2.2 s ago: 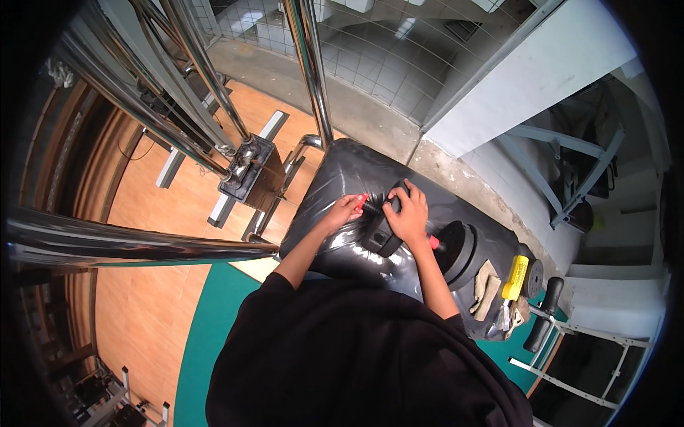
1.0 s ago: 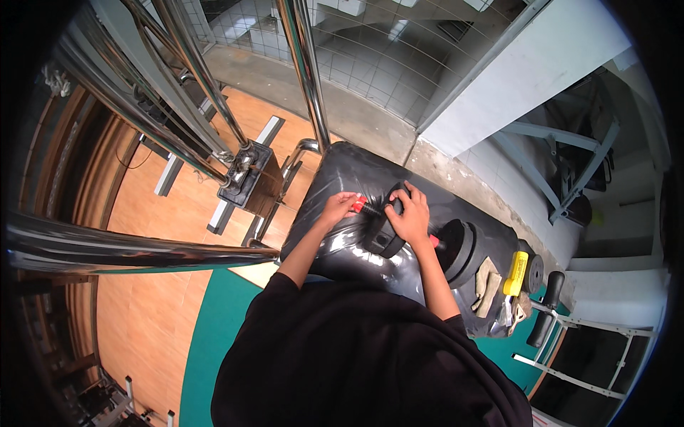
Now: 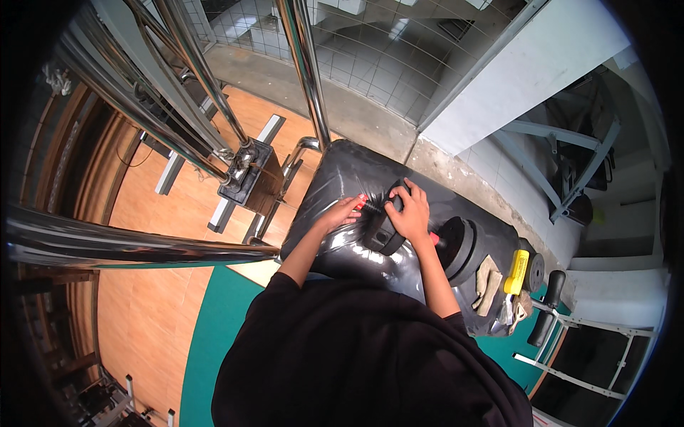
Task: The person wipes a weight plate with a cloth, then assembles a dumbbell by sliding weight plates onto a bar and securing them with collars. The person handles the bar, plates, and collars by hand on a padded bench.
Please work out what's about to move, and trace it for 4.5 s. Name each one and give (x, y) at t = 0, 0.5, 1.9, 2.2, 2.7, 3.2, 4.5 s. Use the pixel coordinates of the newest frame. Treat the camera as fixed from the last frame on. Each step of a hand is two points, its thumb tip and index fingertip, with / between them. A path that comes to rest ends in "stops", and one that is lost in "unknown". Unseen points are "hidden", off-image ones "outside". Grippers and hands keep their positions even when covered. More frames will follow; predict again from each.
red spin-lock collar: (361, 202) (363, 202) (371, 206) stops
left hand: (364, 205)/(361, 200) (358, 210)/(354, 199) (370, 210)/(346, 176) (370, 219)/(351, 188) (367, 220)/(349, 190) (381, 203)/(375, 199) (368, 220)/(375, 208)

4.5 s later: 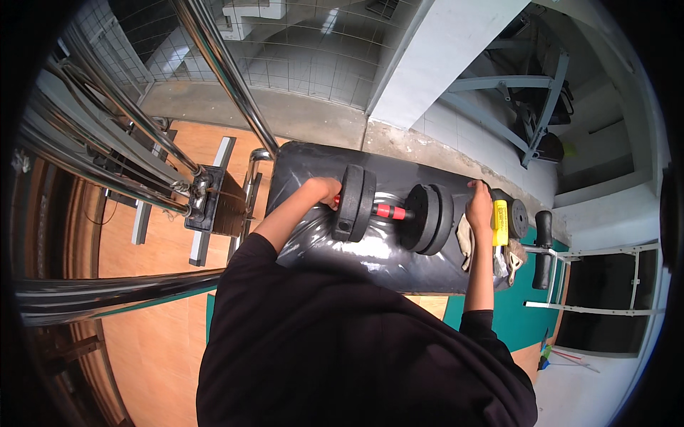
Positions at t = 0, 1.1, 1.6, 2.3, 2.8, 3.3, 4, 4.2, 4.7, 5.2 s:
left hand: (333, 213)/(337, 200) (329, 204)/(330, 191) (329, 204)/(329, 195) (331, 214)/(334, 202) (325, 208)/(326, 199) (326, 202)/(327, 194) (328, 215)/(326, 204) (326, 209)/(323, 203) (328, 208)/(328, 195) (323, 206)/(328, 196)
right hand: (472, 203)/(470, 186) (434, 223)/(438, 222) (433, 225)/(438, 223) (435, 222)/(439, 221) (434, 225)/(438, 224) (434, 223)/(439, 222) (434, 224)/(438, 222) (433, 225)/(437, 223) (435, 220)/(439, 220) (436, 218)/(439, 218)

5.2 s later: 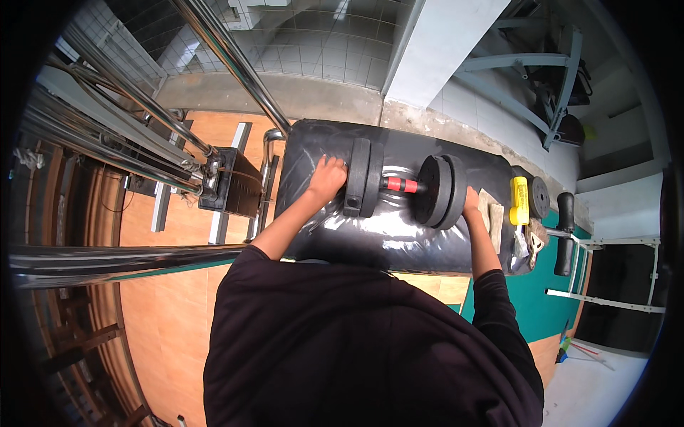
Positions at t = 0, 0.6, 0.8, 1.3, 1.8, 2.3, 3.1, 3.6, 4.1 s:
left hand: (334, 180)/(339, 170) (336, 181)/(340, 174) (337, 180)/(340, 175) (338, 183)/(342, 175) (341, 188)/(343, 167) (343, 188)/(339, 178) (338, 182)/(342, 170) (380, 163)/(366, 144) (379, 175)/(364, 149)
right hand: (453, 193)/(456, 193) (454, 194)/(458, 194) (454, 194)/(458, 194) (454, 195)/(459, 194) (452, 196)/(456, 193) (449, 198)/(448, 188) (470, 194)/(471, 181) (409, 178)/(416, 155) (388, 200)/(390, 188)

